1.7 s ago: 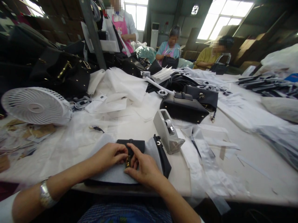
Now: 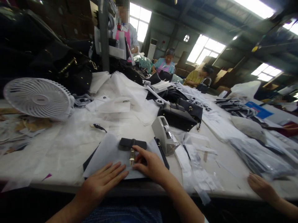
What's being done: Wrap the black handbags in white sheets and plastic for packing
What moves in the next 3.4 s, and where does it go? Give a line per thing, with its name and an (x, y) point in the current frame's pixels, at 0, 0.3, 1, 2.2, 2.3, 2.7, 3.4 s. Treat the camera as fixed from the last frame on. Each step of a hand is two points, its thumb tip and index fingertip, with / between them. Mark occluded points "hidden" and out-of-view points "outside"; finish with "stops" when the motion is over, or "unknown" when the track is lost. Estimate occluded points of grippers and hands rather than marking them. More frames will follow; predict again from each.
left hand: (112, 181)/(127, 173) (114, 180)/(128, 173) (117, 179)/(129, 171) (119, 184)/(133, 167) (118, 183)/(133, 167) (116, 179)/(131, 168) (111, 180)/(131, 167)
right hand: (134, 168)/(132, 147) (138, 167)/(132, 156) (131, 161)/(127, 157) (132, 163)/(134, 161) (131, 161)/(134, 163) (131, 161)/(134, 167) (136, 159)/(136, 156)

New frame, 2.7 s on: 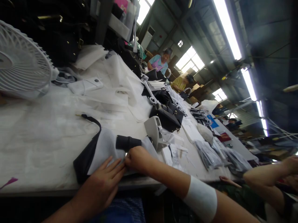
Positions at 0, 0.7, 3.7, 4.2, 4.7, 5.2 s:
black handbag with gold clasp: (116, 156) (117, 156) hidden (133, 154) stops
folded white foam sheet: hidden hidden (121, 92) (127, 87) (143, 102) (133, 146)
right hand: (127, 158)/(130, 164) (133, 156)/(133, 154) (129, 96)/(131, 94) (135, 91)/(136, 89) (155, 103)/(156, 102) (160, 148)/(151, 145)

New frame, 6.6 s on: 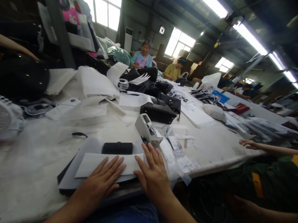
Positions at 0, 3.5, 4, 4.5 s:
long white foam wrap: hidden (142, 62) (155, 160) outside
right hand: (136, 170)/(133, 159) (141, 63)/(144, 62) (166, 134)/(155, 135) outside/(176, 214)

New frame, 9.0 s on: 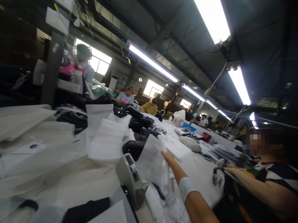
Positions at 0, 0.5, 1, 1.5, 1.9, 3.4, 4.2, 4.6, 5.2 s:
black handbag with gold clasp: (84, 214) (84, 214) (84, 214) (84, 214) outside outside outside stops
long white foam wrap: (153, 160) (121, 118) (73, 152) outside outside outside hidden hidden hidden
right hand: (158, 147)/(160, 145) (133, 129)/(131, 122) (100, 154)/(95, 136) outside outside unknown

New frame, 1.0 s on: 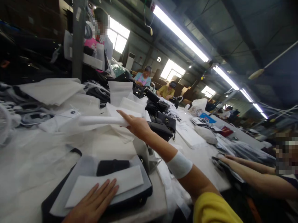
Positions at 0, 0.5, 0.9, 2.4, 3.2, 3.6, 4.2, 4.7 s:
black handbag with gold clasp: (102, 186) (102, 186) (111, 185) (109, 190) (105, 186) stops
folded white foam sheet: hidden (109, 180) (119, 183) (113, 185) (107, 189) (104, 187) (109, 183) (105, 189)
long white foam wrap: (102, 121) outside (104, 216) outside hidden hidden hidden hidden
right hand: (123, 127)/(119, 111) outside (110, 218)/(102, 214) unknown

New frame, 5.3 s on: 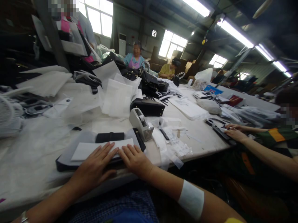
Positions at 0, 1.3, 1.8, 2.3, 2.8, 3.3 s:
black handbag with gold clasp: (102, 151) hidden hidden hidden (92, 127) (107, 136)
folded white foam sheet: (102, 149) hidden hidden hidden (93, 125) (110, 135)
clear plastic bag: (159, 126) (163, 122) (130, 135) (109, 157) (102, 159) (118, 175)
right hand: (122, 158)/(118, 150) (168, 116)/(169, 117) (119, 149)/(114, 143) (115, 151)/(116, 145) (111, 137)/(109, 132) (124, 179)/(127, 172)

